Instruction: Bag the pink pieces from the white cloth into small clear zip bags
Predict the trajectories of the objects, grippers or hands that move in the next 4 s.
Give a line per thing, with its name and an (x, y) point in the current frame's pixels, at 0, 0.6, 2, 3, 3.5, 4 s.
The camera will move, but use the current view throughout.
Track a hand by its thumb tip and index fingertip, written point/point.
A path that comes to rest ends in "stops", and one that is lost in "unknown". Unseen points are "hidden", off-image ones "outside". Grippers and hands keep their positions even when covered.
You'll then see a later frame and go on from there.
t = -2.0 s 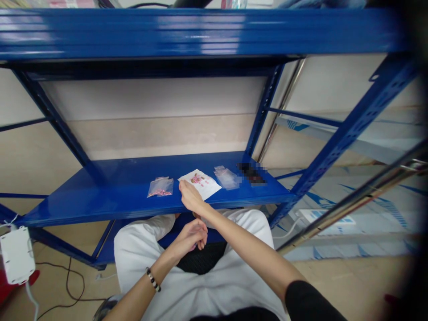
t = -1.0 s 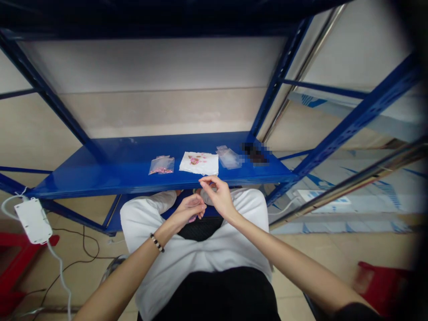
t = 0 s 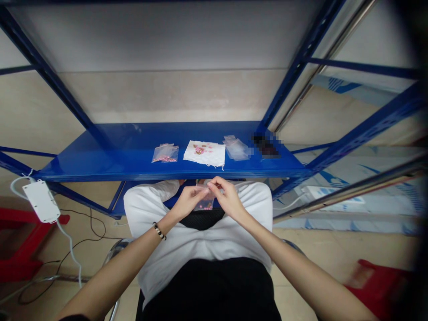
small clear zip bag: (205, 199) (203, 194) (206, 195) (170, 167) (160, 147) (166, 153)
left hand: (209, 190)/(212, 193) (201, 181)/(202, 190) (203, 184)/(204, 190) (169, 163)/(171, 165) (158, 139)/(148, 132) (162, 150)/(151, 165)
right hand: (209, 183)/(209, 189) (210, 183)/(210, 188) (208, 184)/(206, 190) (214, 179)/(216, 164) (216, 182)/(216, 171) (220, 178)/(221, 167)

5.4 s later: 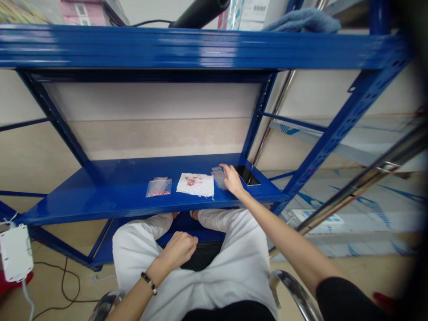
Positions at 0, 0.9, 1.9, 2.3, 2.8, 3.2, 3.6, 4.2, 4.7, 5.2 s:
small clear zip bag: (219, 177) (196, 227) (194, 230) (196, 227) (201, 231) (200, 233) (199, 233) (177, 223) (180, 224) (182, 234)
left hand: (192, 244)/(190, 252) (193, 222)/(193, 227) (190, 231)/(190, 235) (194, 237)/(195, 243) (198, 236)/(202, 216) (196, 240)/(201, 230) (194, 238)/(199, 231) (183, 213)/(184, 216) (185, 211)/(186, 213) (191, 219)/(190, 218)
right hand: (227, 177)/(220, 166) (200, 218)/(196, 205) (201, 230)/(198, 226) (203, 230)/(196, 217) (196, 231)/(196, 222) (199, 236)/(192, 220) (197, 234)/(192, 218) (203, 200)/(200, 198) (204, 181)/(202, 180) (202, 181)/(200, 181)

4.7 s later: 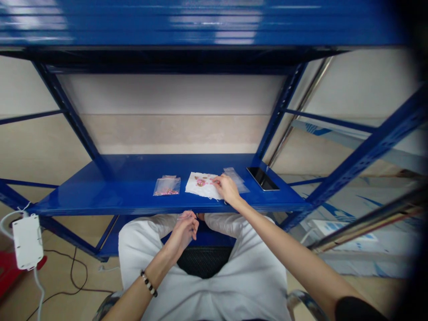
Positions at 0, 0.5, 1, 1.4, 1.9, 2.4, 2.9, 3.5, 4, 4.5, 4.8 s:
small clear zip bag: (189, 228) (191, 240) (192, 238) (199, 237) (199, 241) (196, 249) (196, 241) (197, 234) (192, 235) (191, 233) (188, 233)
left hand: (194, 215)/(195, 217) (201, 225)/(200, 223) (205, 230)/(205, 226) (209, 234)/(208, 232) (207, 242)/(210, 237) (210, 246)/(210, 246) (210, 240)/(210, 236) (194, 218)/(208, 229) (187, 211)/(203, 222) (194, 216)/(203, 226) (206, 230)/(202, 228)
right hand: (215, 182)/(213, 181) (213, 182)/(211, 182) (217, 182)/(216, 182) (202, 229)/(201, 229) (201, 233)/(201, 239) (203, 234)/(204, 239) (204, 234)/(204, 237) (213, 206)/(211, 206) (211, 182)/(209, 181) stops

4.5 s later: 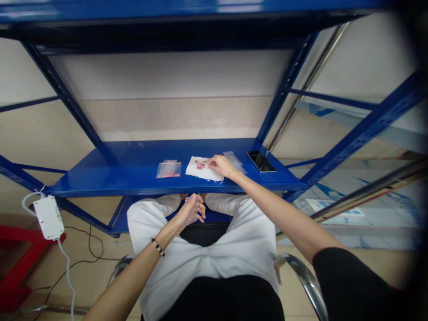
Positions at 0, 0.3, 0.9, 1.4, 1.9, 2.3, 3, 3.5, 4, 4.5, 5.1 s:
small clear zip bag: (193, 209) (190, 209) (197, 214) (198, 214) (194, 213) (188, 206) (191, 208) (200, 221) (200, 224) (199, 213) (194, 209)
left hand: (195, 194)/(203, 203) (206, 205)/(203, 205) (210, 217)/(206, 215) (212, 217)/(209, 216) (204, 201)/(203, 208) (194, 192)/(198, 199) (197, 197)/(202, 203) (217, 222)/(214, 223) (216, 221)/(214, 224) (205, 203)/(211, 208) (197, 200)/(203, 200)
right hand: (210, 166)/(209, 166) (211, 165)/(210, 165) (204, 206)/(204, 207) (209, 198)/(207, 200) (218, 159)/(215, 159) (211, 162)/(212, 163) (209, 183)/(209, 185) (207, 206)/(206, 207) (206, 207)/(205, 211) (214, 196)/(210, 191) (215, 161)/(212, 160)

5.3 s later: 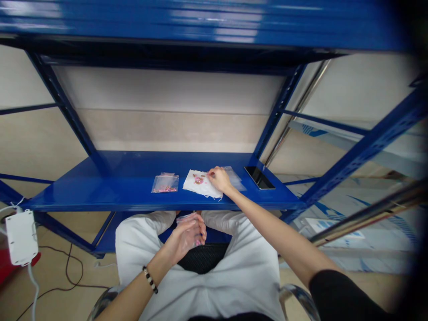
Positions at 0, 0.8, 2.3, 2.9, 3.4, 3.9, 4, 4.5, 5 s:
small clear zip bag: (191, 231) (190, 231) (200, 252) (199, 251) (200, 247) (191, 236) stops
left hand: (196, 220)/(202, 222) (197, 222)/(202, 223) (211, 246)/(216, 256) (206, 245)/(215, 251) (205, 246)/(214, 244) (195, 233)/(204, 224) (194, 230)/(201, 222) (194, 218)/(198, 219) (196, 220)/(199, 221)
right hand: (209, 175)/(208, 176) (213, 173)/(211, 174) (203, 236)/(201, 242) (205, 235)/(197, 234) (208, 230)/(201, 226) (216, 214)/(212, 202) (221, 201)/(217, 190) (215, 170)/(212, 168) (212, 170)/(209, 170)

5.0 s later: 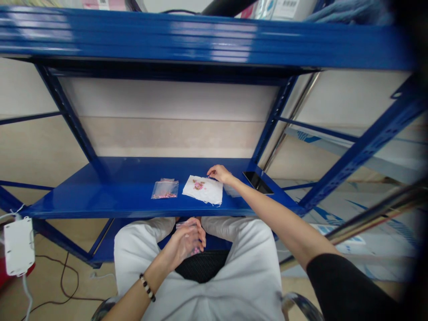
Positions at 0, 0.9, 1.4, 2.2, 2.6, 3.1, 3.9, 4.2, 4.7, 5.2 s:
small clear zip bag: (189, 240) (192, 250) (199, 257) (200, 264) (199, 264) (198, 262) (195, 261) (195, 263) (200, 256) (201, 256)
left hand: (195, 225)/(199, 227) (208, 244)/(209, 245) (209, 247)/(220, 261) (217, 259)/(219, 268) (213, 259)/(215, 245) (210, 263)/(213, 242) (201, 254)/(212, 237) (198, 256)/(209, 248) (215, 261)/(217, 259) (212, 254)/(214, 253)
right hand: (211, 176)/(208, 175) (201, 241)/(200, 240) (204, 235)/(203, 234) (204, 242)/(203, 246) (203, 246)/(201, 249) (203, 248)/(201, 249) (204, 244)/(200, 248) (202, 254)/(201, 261) (208, 244)/(201, 244) (208, 240)/(207, 246)

